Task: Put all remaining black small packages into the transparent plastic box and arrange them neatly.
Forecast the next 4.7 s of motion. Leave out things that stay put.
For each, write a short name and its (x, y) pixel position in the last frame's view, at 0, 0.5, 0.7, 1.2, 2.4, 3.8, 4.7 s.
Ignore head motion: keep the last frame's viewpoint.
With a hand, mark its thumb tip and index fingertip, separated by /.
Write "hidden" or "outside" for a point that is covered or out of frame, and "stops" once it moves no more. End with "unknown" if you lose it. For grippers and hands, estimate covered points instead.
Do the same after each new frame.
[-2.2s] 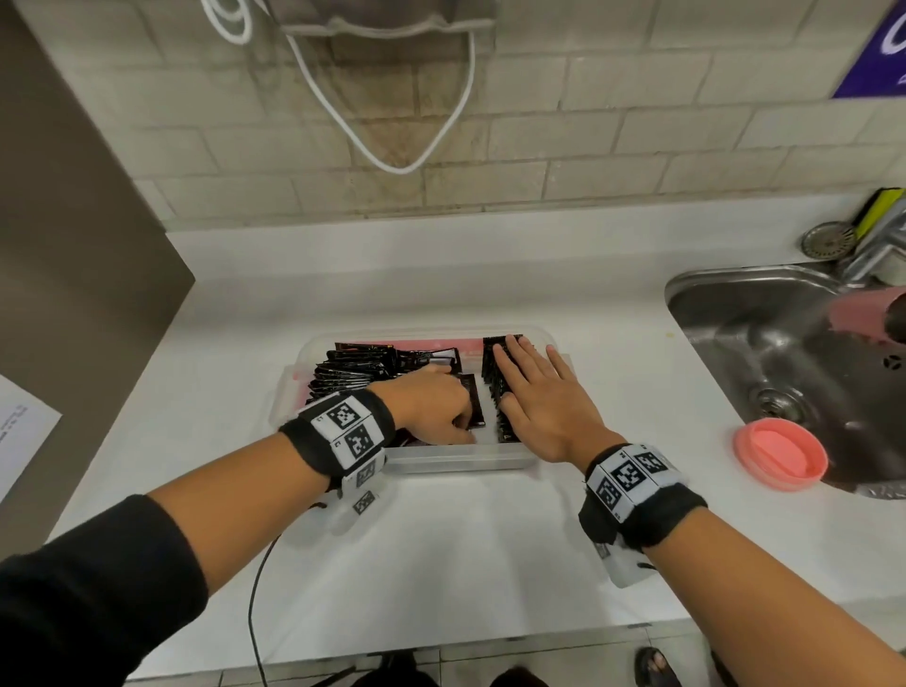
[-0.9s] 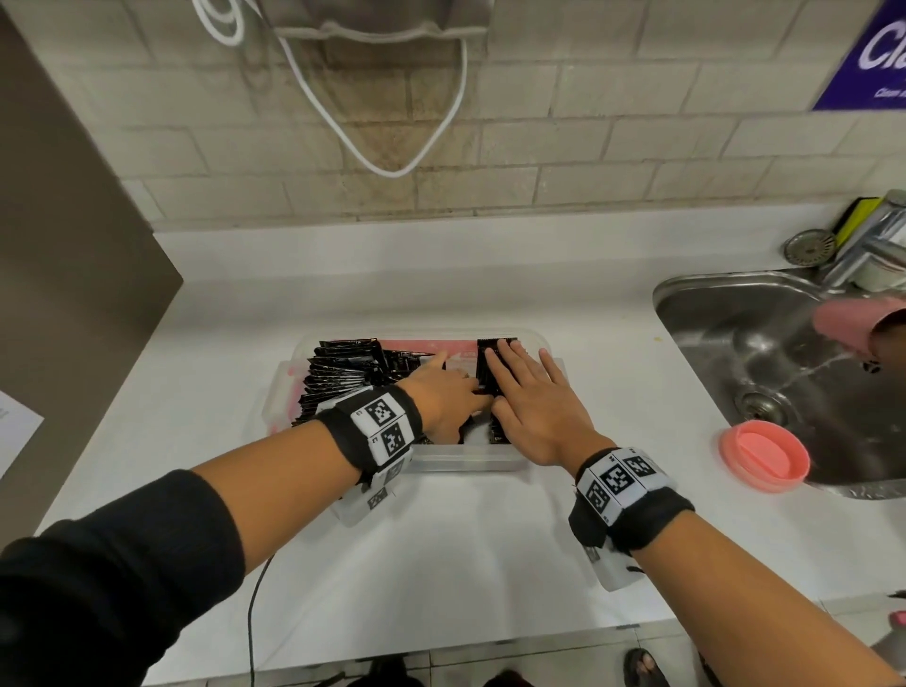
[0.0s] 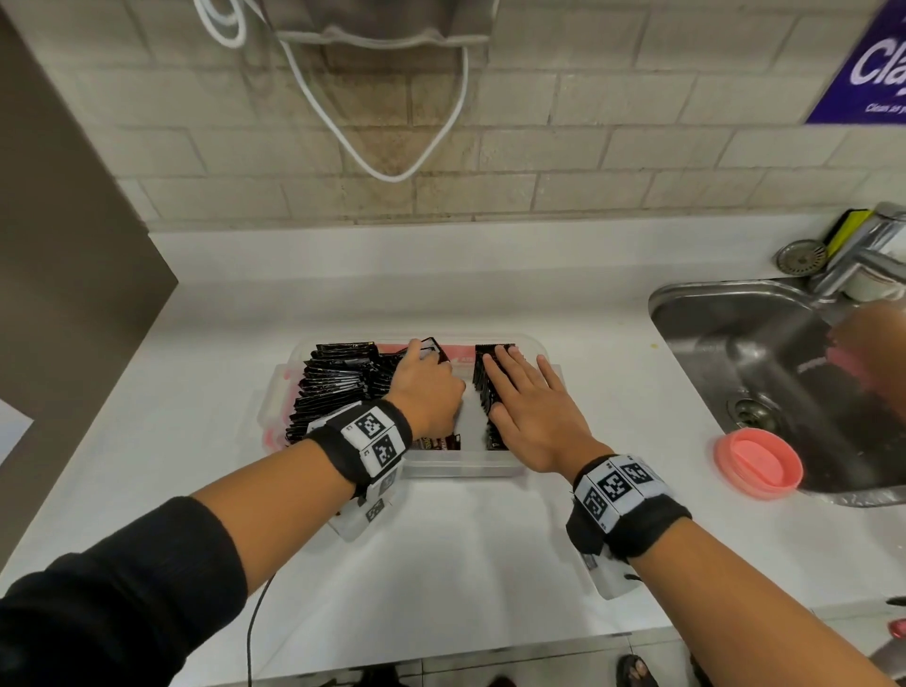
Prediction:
small bunch of black sachets: (432, 348) (427, 354) (425, 354) (422, 367) (434, 325) (437, 332) (457, 363)
left hand: (456, 410)/(446, 397) (457, 423)/(443, 409) (460, 422)/(443, 408) (452, 437)/(439, 418) (448, 401)/(419, 405) (427, 334)/(439, 318) (441, 358)/(444, 325)
right hand: (493, 400)/(489, 354) (477, 380)/(477, 344) (446, 370)/(438, 350) (434, 379)/(427, 357) (467, 316)/(460, 315) (482, 353)/(474, 331) (462, 381)/(474, 329)

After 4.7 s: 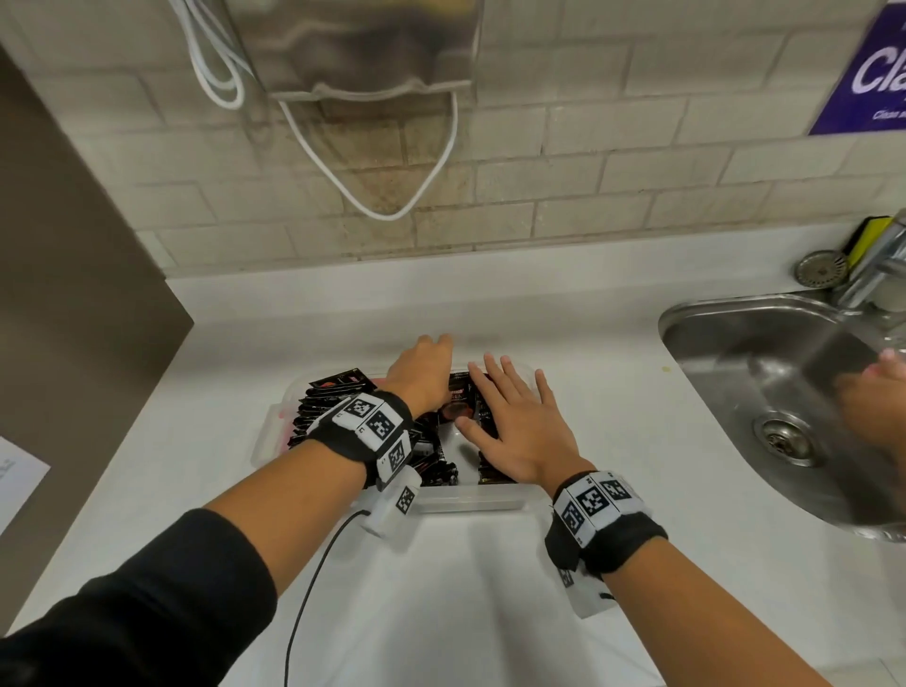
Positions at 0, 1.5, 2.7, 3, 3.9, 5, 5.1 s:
thick stack of black sachets: hidden hidden hidden hidden (404, 350) (432, 342) (449, 336)
left hand: (442, 391)/(444, 357) (383, 441)/(420, 428) (389, 436)/(417, 443) (382, 435)/(418, 434) (405, 377)/(427, 343) (443, 348)/(444, 319) (425, 338)/(441, 307)
right hand: (460, 416)/(473, 362) (448, 441)/(456, 380) (451, 432)/(460, 373) (452, 429)/(462, 367) (407, 397)/(435, 299) (404, 379)/(421, 310) (419, 362)/(443, 301)

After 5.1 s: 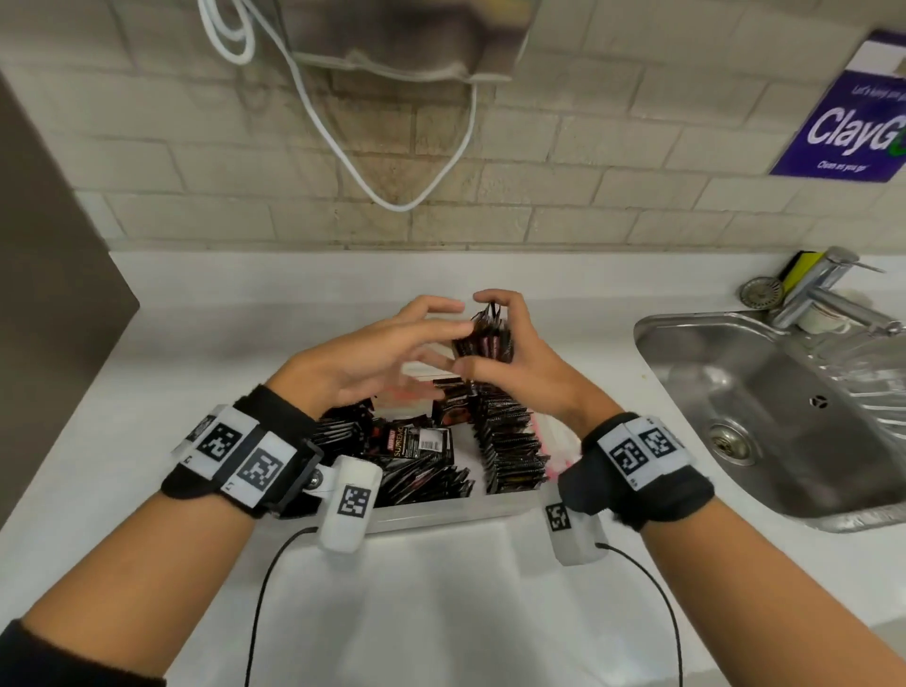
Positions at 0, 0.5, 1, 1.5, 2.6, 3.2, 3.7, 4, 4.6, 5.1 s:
thick stack of black sachets: (487, 340) (498, 367) (464, 351) (470, 396) (459, 410) (457, 418) (458, 410) (455, 406) (460, 399) hidden
few black and orange sachets: hidden hidden hidden hidden hidden hidden (426, 441) (430, 446) (434, 419) (455, 434)
left hand: (479, 343)/(474, 309) (494, 383)/(538, 332) (475, 366)/(475, 341) (475, 409)/(469, 367) (424, 435)/(438, 442) (420, 449)/(427, 446) (408, 456)/(432, 431) (412, 451)/(426, 439) (418, 426)/(434, 405) (444, 418)/(450, 414)
right hand: (455, 366)/(472, 303) (481, 355)/(447, 388) (462, 367)/(466, 354) (487, 406)/(478, 355) (474, 422)/(471, 383) (462, 425)/(430, 385) (463, 425)/(442, 380) (464, 428)/(452, 380) (462, 423)/(475, 408) (459, 421)/(473, 424)

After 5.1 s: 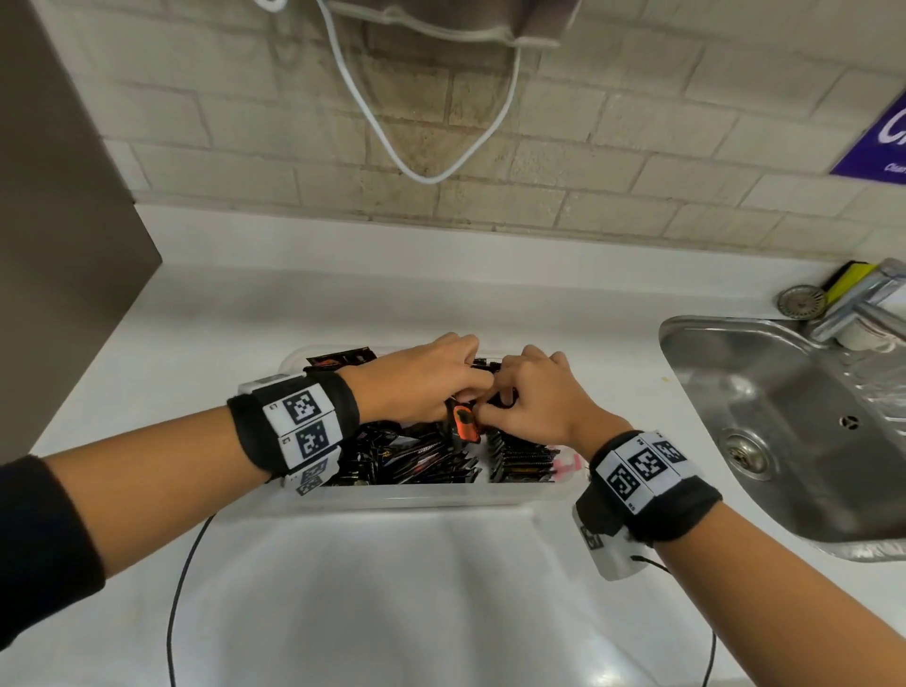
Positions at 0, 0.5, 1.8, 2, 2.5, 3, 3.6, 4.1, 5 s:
bunch of black sachets: hidden hidden hidden hidden hidden hidden (472, 459) (459, 457) (446, 440)
left hand: (454, 402)/(461, 399) (458, 400)/(467, 403) (467, 409)/(468, 387) (461, 405)/(465, 395) (440, 387)/(438, 384) (444, 399)/(451, 417) (465, 480)/(499, 463) (449, 475)/(465, 461) (454, 405)/(466, 426)
right hand: (470, 406)/(484, 411) (473, 406)/(495, 405) (467, 422)/(480, 393) (465, 424)/(480, 391) (474, 414)/(469, 354) (474, 411)/(471, 358) (489, 398)/(474, 358) (494, 413)/(473, 372) (487, 408)/(470, 371)

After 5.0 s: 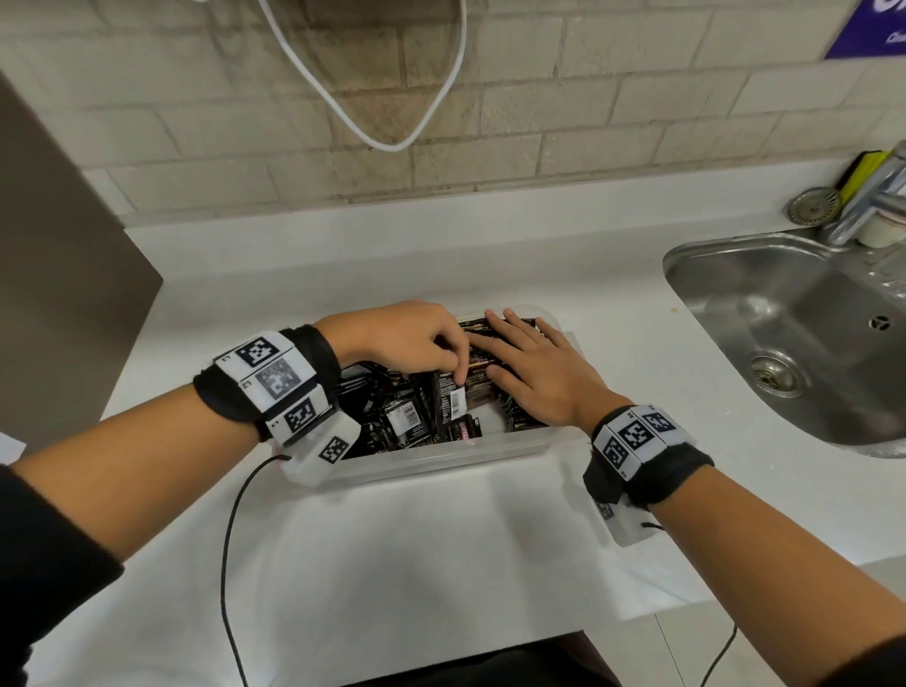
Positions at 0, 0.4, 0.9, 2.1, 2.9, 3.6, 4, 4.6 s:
bunch of black sachets: (452, 399) (450, 401) (476, 382) (484, 400) hidden hidden hidden hidden
few black and orange sachets: hidden hidden hidden (436, 425) (460, 415) (482, 407) (480, 399) (481, 394)
left hand: (454, 364)/(468, 383) (431, 414)/(467, 389) (475, 379)/(476, 356) (448, 399)/(466, 397) (451, 421)/(477, 433) (479, 400)/(474, 377) (486, 428)/(474, 374) (479, 424)/(457, 386)
right hand: (490, 364)/(468, 332) (491, 364)/(470, 329) (508, 366)/(478, 323) (495, 369)/(469, 327) (497, 368)/(464, 332) (498, 367)/(469, 338) (488, 398)/(464, 334) (478, 397)/(459, 354)

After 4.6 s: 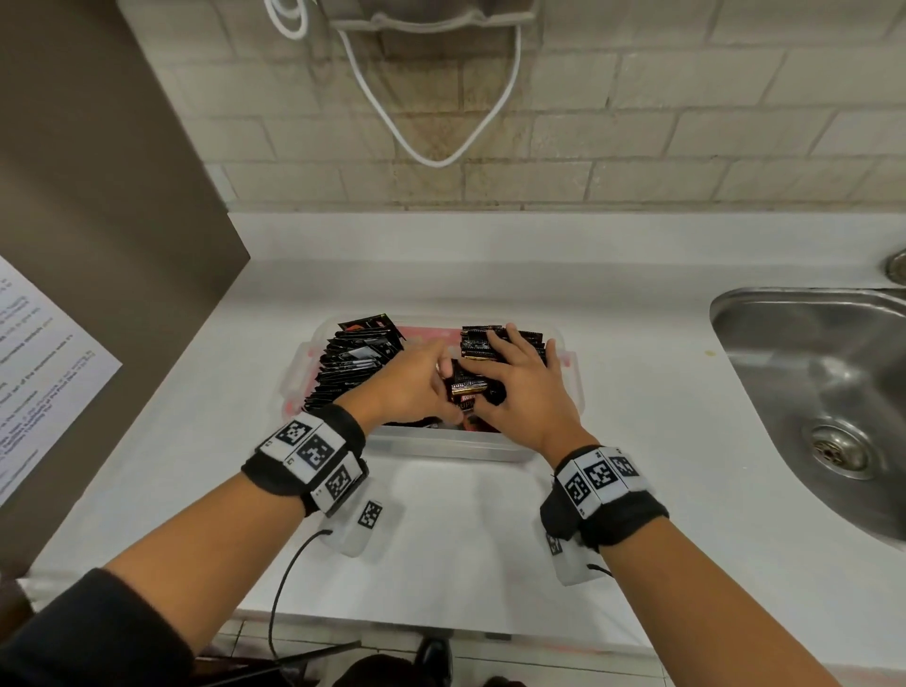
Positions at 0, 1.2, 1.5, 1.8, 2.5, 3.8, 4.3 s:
few black and orange sachets: (471, 392) (480, 417) stops
small bunch of black sachets: hidden hidden hidden hidden hidden (452, 390) (438, 353)
left hand: (463, 419)/(450, 381) (468, 308)/(475, 322) (476, 310)/(478, 319) (477, 306)/(480, 328) (459, 305)/(464, 326) (444, 411)/(454, 374) (435, 348)/(449, 338)
right hand: (469, 395)/(460, 353) (462, 373)/(476, 317) (462, 369)/(471, 325) (463, 392)/(471, 333) (464, 380)/(464, 328) (466, 385)/(481, 317) (466, 384)/(483, 322)

